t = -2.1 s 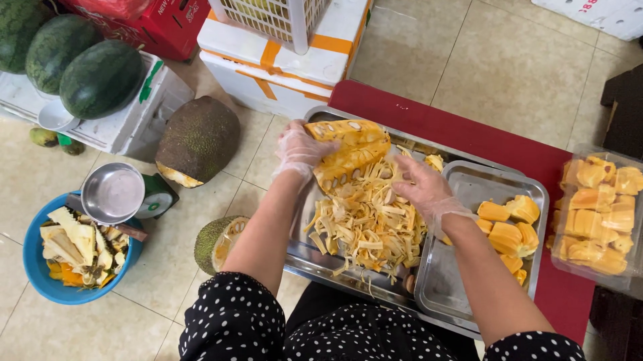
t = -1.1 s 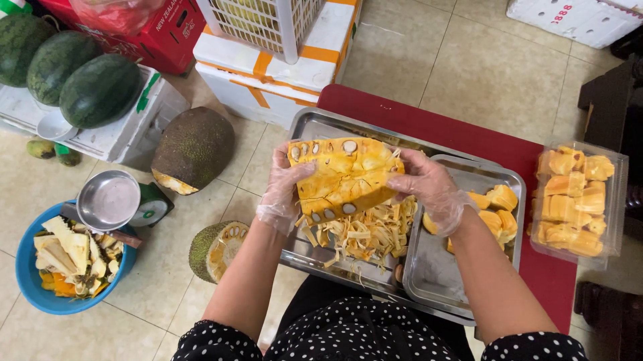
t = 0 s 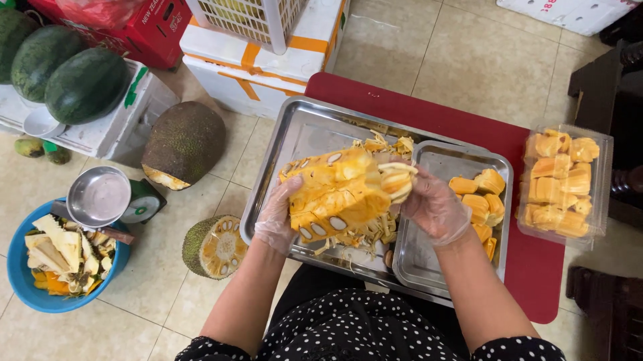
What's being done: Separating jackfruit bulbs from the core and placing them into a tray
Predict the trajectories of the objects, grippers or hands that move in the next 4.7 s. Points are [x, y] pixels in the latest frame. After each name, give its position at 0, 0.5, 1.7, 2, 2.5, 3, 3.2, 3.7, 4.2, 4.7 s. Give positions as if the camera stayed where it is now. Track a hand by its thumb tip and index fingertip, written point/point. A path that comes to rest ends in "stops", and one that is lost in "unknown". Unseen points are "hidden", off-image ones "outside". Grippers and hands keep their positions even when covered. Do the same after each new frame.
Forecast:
yellow jackfruit section: [337, 194] [323, 181] [346, 190] [354, 190] [344, 192] [309, 189] [319, 190] [331, 189] [320, 169] [337, 177]
left hand: [311, 176]/[305, 163] [285, 166]/[302, 163] [324, 187]/[295, 148] [336, 189]/[323, 151] [318, 186]/[332, 170] [289, 181]/[301, 168] [303, 185]/[308, 167] [322, 184]/[313, 154] [313, 169]/[289, 143] [338, 183]/[308, 139]
right hand: [408, 178]/[392, 161] [404, 169]/[405, 154] [369, 184]/[379, 152] [378, 183]/[386, 155] [399, 161]/[371, 157] [370, 188]/[377, 150] [366, 202]/[367, 164] [367, 190]/[373, 168] [358, 213]/[366, 186] [358, 191]/[365, 161]

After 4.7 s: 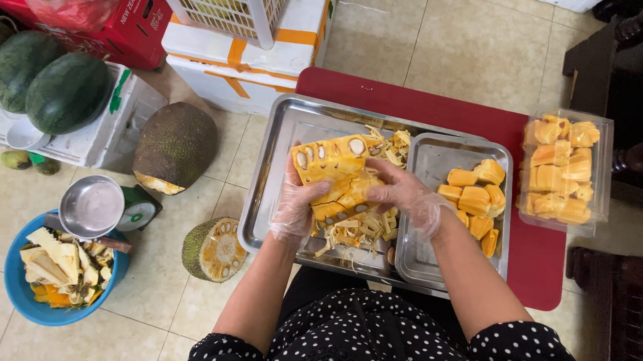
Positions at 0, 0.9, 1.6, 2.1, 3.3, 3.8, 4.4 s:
yellow jackfruit section: [335, 178] [343, 178] [342, 176] [332, 178] [325, 164] [333, 168] [328, 171]
left hand: [335, 186]/[302, 141] [343, 182]/[317, 145] [333, 175]/[315, 153] [312, 170]/[325, 166] [327, 174]/[299, 142] [331, 166]/[310, 140] [314, 166]/[326, 159]
right hand: [357, 194]/[363, 159] [369, 188]/[372, 167] [395, 178]/[381, 158] [393, 170]/[374, 160] [352, 190]/[369, 142] [362, 185]/[366, 153] [394, 158]/[367, 158]

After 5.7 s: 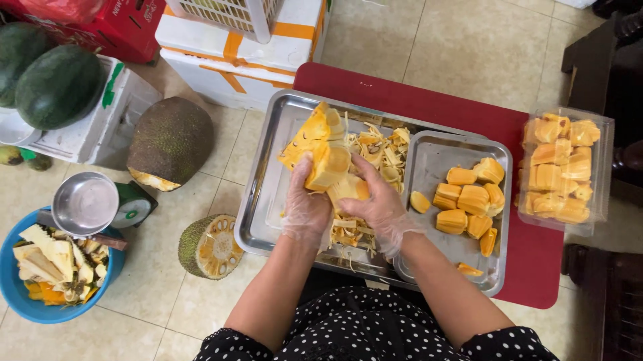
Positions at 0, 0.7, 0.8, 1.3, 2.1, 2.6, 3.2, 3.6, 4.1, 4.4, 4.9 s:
yellow jackfruit section: [320, 155] [303, 144] [309, 144] [361, 146] [358, 163] [339, 168] [297, 148] [302, 146] [354, 165] [361, 172] [364, 178]
jackfruit bulb cluster: hidden hidden hidden hidden hidden [380, 175] [395, 156] [353, 172] hidden hidden hidden
left hand: [305, 151]/[320, 142] [295, 152]/[291, 135] [298, 148]/[293, 132] [313, 162]/[335, 154] [373, 175]/[353, 134] [326, 153]/[341, 148] [282, 145]/[297, 138] [286, 143]/[299, 129] [361, 191]/[346, 142] [384, 210]/[368, 175] [383, 216]/[373, 177]
right hand: [330, 206]/[348, 156] [361, 201]/[360, 161] [358, 185]/[366, 151] [371, 179]/[385, 131] [367, 195]/[373, 143] [389, 187]/[376, 139] [396, 160]/[407, 134] [339, 179]/[358, 161] [375, 174]/[372, 122] [369, 182]/[359, 145] [371, 180]/[362, 152]

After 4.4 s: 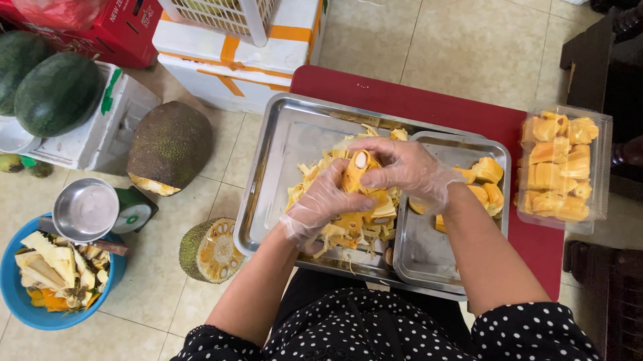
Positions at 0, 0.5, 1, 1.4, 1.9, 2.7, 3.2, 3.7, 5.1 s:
yellow jackfruit section: [359, 171] [362, 178] [363, 184] [311, 170] [352, 179] [359, 177] [350, 181] [298, 156] [354, 180]
yellow jackfruit bulb: hidden hidden [395, 149] [375, 164] hidden hidden hidden hidden hidden
left hand: [383, 209]/[366, 175] [381, 215]/[371, 177] [365, 212]/[360, 171] [280, 147]/[318, 145] [334, 147]/[360, 152] [365, 203]/[356, 150] [352, 201]/[342, 152] [289, 165]/[285, 131] [365, 204]/[343, 151]
right hand: [367, 181]/[357, 145] [369, 180]/[360, 152] [410, 133]/[389, 136] [358, 188]/[363, 143] [358, 187]/[365, 140] [392, 179]/[389, 155] [400, 158]/[385, 147] [374, 187]/[384, 156] [366, 201]/[355, 174]

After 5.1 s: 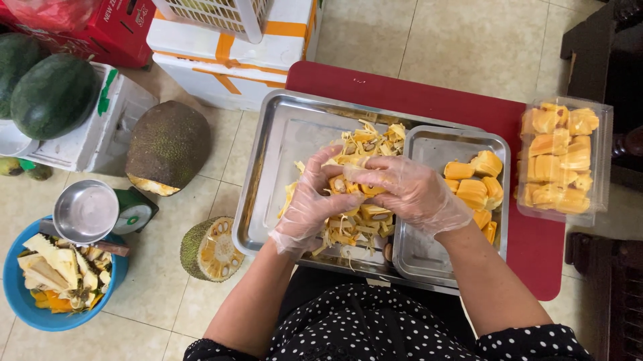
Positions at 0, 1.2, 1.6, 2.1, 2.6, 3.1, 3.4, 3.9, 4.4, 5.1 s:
yellow jackfruit section: [352, 178] [339, 165] [346, 167] [370, 173] [353, 173] [364, 177] [368, 183] [368, 183] [354, 177] [327, 177]
left hand: [363, 203]/[340, 149] [303, 156]/[327, 137] [357, 181]/[327, 136] [379, 198]/[328, 136] [363, 192]/[332, 142] [357, 187]/[368, 158] [361, 192]/[377, 165] [358, 184]/[375, 162] [358, 187]/[348, 155] [339, 187]/[327, 162]
right hand: [364, 199]/[352, 173] [364, 202]/[360, 172] [359, 190]/[366, 162] [389, 186]/[386, 172] [397, 182]/[401, 168] [374, 186]/[380, 165] [382, 191]/[379, 164] [372, 190]/[378, 166] [381, 185]/[377, 171] [365, 169]/[372, 173]

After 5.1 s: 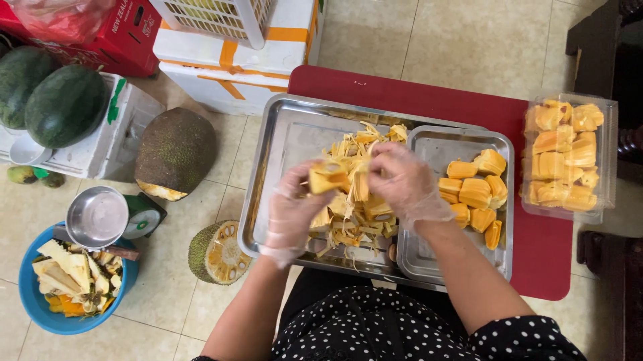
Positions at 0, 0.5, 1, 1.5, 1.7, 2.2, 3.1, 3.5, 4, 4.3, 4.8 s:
yellow jackfruit section: [328, 178] [328, 176] [337, 183] [340, 187] [341, 187] [338, 185] [343, 180] [346, 180] [349, 176] [337, 175] [338, 163]
left hand: [340, 188]/[327, 164] [330, 192]/[315, 157] [347, 193]/[340, 158] [361, 191]/[351, 169] [359, 195]/[348, 170] [358, 187]/[347, 166] [360, 181]/[346, 163] [360, 183]/[349, 165] [345, 175]/[343, 162] [322, 169]/[324, 156] [321, 163]/[320, 161]
right hand: [366, 170]/[372, 174] [348, 171]/[339, 149] [340, 181]/[344, 171] [347, 180]/[351, 177] [349, 179]/[350, 176] [344, 184]/[350, 175] [359, 174]/[354, 167] [362, 172]/[360, 169] [380, 166]/[377, 154] [399, 147]/[393, 141] [348, 169]/[352, 153]

